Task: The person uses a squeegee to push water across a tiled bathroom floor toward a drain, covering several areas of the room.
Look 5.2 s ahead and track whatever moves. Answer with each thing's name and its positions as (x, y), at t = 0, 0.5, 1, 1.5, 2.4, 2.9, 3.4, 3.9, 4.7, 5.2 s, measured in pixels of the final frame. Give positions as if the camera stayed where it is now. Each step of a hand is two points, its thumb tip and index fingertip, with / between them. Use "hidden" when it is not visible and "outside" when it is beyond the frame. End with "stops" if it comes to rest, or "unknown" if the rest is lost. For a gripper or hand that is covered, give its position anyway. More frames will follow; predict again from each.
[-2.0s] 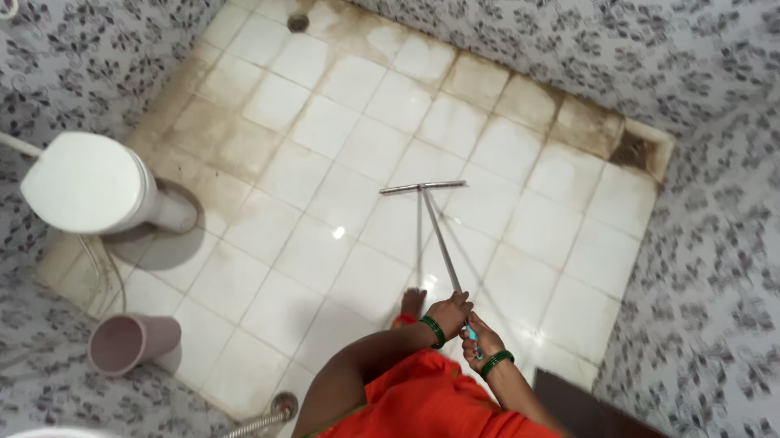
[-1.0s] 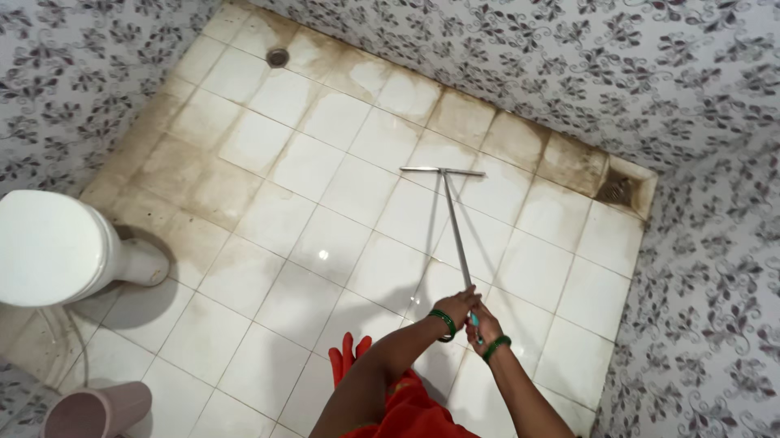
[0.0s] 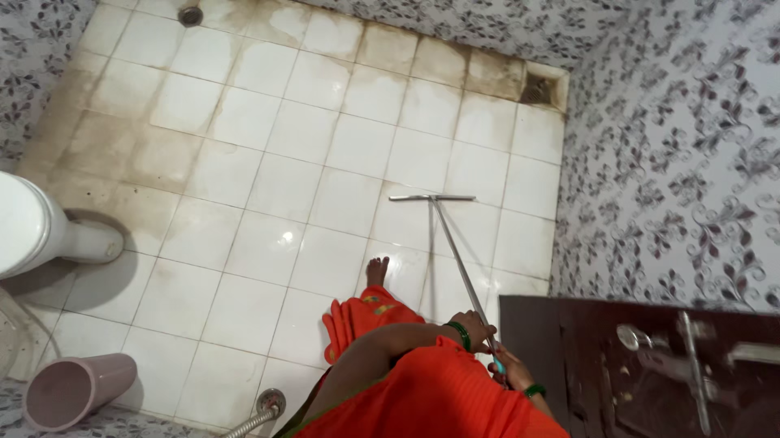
long-handled metal floor squeegee: (450, 240) (479, 202) (497, 142) (490, 246) (404, 208) (404, 216) (446, 315) (462, 371) (511, 195) (544, 113)
left hand: (489, 356)/(491, 332) (497, 299)/(506, 287) (496, 220)/(513, 206) (490, 369)/(500, 354) (434, 303)/(441, 289) (444, 320)/(449, 307) outside/(479, 437) outside (503, 290)/(517, 277) (534, 193)/(540, 184)
right hand: (493, 343)/(486, 336) (508, 299)/(504, 291) (510, 212)/(505, 207) (502, 358)/(491, 348) (439, 304)/(433, 299) (447, 319)/(443, 313) outside outside (511, 281)/(507, 276) (541, 175)/(540, 184)

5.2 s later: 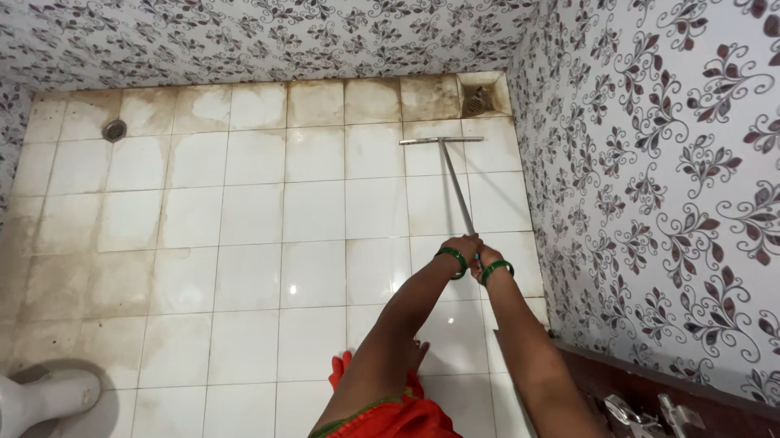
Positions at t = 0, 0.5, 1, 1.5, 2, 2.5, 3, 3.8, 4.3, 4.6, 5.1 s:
long-handled metal floor squeegee: (452, 174) (456, 307) (452, 429) (373, 359) (344, 339) outside outside outside outside outside outside
left hand: (472, 262)/(476, 247) (480, 425)/(498, 406) outside outside outside/(416, 417) outside outside outside outside outside outside
right hand: (473, 238)/(475, 250) (487, 420)/(483, 415) outside outside (415, 433)/(412, 433) outside outside outside outside outside outside

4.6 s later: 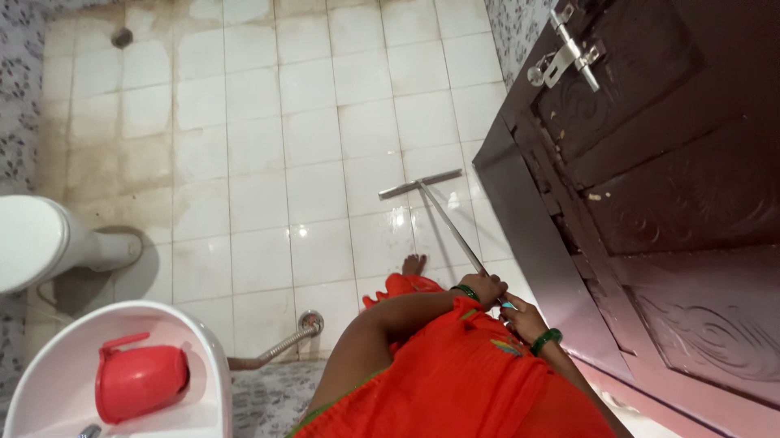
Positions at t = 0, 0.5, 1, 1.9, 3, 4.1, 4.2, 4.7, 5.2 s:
long-handled metal floor squeegee: (445, 219) (412, 142) (427, 182) (450, 249) (382, 214) (519, 405) (520, 404) (435, 383) outside
left hand: (498, 305)/(500, 290) (439, 209)/(442, 200) (471, 272)/(472, 259) (519, 338)/(514, 319) (424, 276)/(422, 259) outside outside outside/(479, 423) outside
right hand: (504, 309)/(498, 293) (442, 201)/(438, 199) (474, 267)/(472, 260) (522, 335)/(514, 323) (430, 281)/(425, 276) outside outside outside outside

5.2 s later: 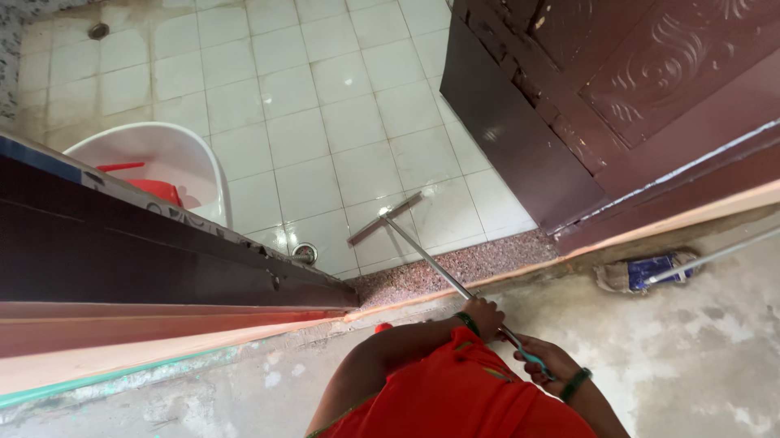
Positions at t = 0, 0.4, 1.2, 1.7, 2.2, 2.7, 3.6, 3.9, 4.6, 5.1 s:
long-handled metal floor squeegee: (422, 252) (449, 249) (493, 297) (480, 252) (444, 153) (470, 191) (503, 273) (451, 184) (440, 201) (525, 253)
left hand: (503, 342)/(493, 322) (511, 332)/(497, 314) (565, 397)/(555, 370) (540, 338)/(529, 317) (475, 221)/(472, 200) (516, 287)/(512, 257) (561, 370)/(557, 348) (490, 251)/(490, 238) (499, 291)/(499, 273) (610, 339)/(606, 322)
right hand: (526, 344)/(509, 335) (524, 336)/(513, 325) (587, 408)/(570, 392) (551, 348)/(540, 333) (479, 220)/(475, 220) (524, 286)/(518, 281) (588, 383)/(571, 369) (503, 263)/(497, 254) (516, 302)/(509, 290) (646, 359)/(625, 342)

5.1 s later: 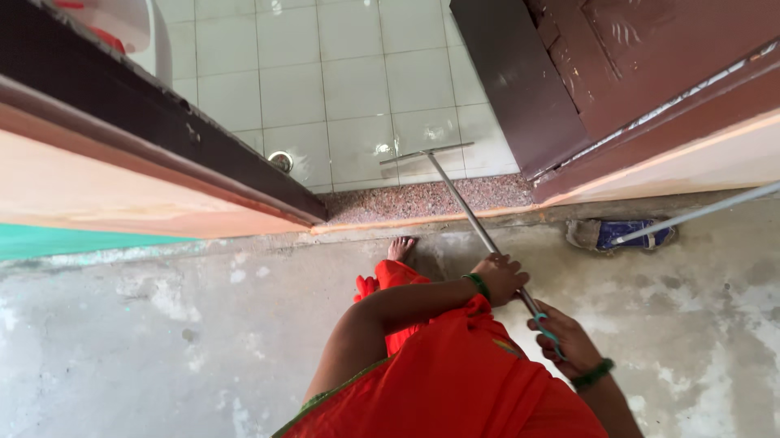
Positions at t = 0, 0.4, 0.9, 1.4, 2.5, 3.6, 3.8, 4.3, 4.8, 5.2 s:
long-handled metal floor squeegee: (459, 200) (474, 223) (405, 128) (375, 131) (442, 151) (413, 214) (428, 236) (371, 170) (369, 162) (419, 211)
left hand: (519, 298)/(520, 281) (527, 311)/(525, 293) (448, 206)/(449, 194) (425, 199)/(425, 193) (484, 245)/(485, 227) (495, 301)/(487, 278) (509, 316)/(500, 296) (420, 260)/(421, 232) (419, 237)/(423, 219) (480, 266)/(483, 250)
right hand: (543, 319)/(530, 302) (549, 328)/(534, 311) (453, 221)/(448, 211) (430, 219)/(426, 208) (485, 242)/(481, 226) (504, 302)/(494, 282) (523, 314)/(506, 294) (422, 249)/(418, 234) (421, 237)/(419, 223) (486, 280)/(484, 271)

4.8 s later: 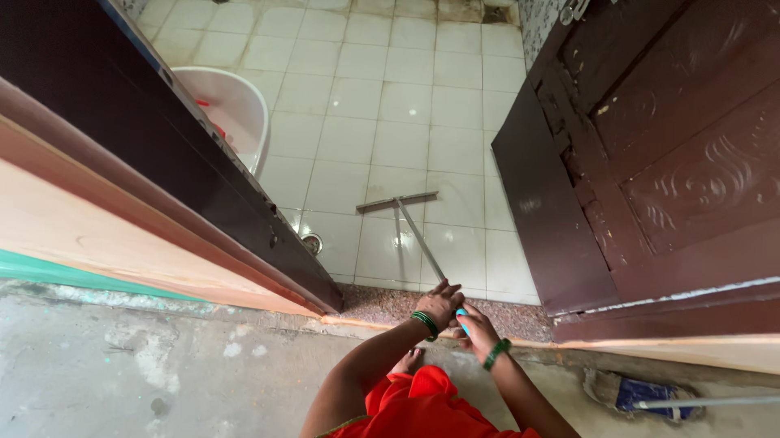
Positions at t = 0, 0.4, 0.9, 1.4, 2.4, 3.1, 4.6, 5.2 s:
long-handled metal floor squeegee: (417, 235) (468, 289) (481, 280) (430, 180) (406, 171) (424, 117) (402, 40) outside
left hand: (455, 315)/(461, 298) (522, 355)/(525, 338) (526, 355)/(525, 345) (447, 256)/(453, 246) (427, 246)/(433, 233) (443, 184)/(447, 174) (407, 110)/(416, 99) (420, 60)/(429, 51)
right hand: (459, 315)/(456, 301) (535, 370)/(534, 360) (531, 357)/(532, 351) (446, 259)/(449, 248) (421, 231)/(423, 226) (439, 156)/(440, 153) (398, 63)/(401, 61) (417, 15)/(420, 13)

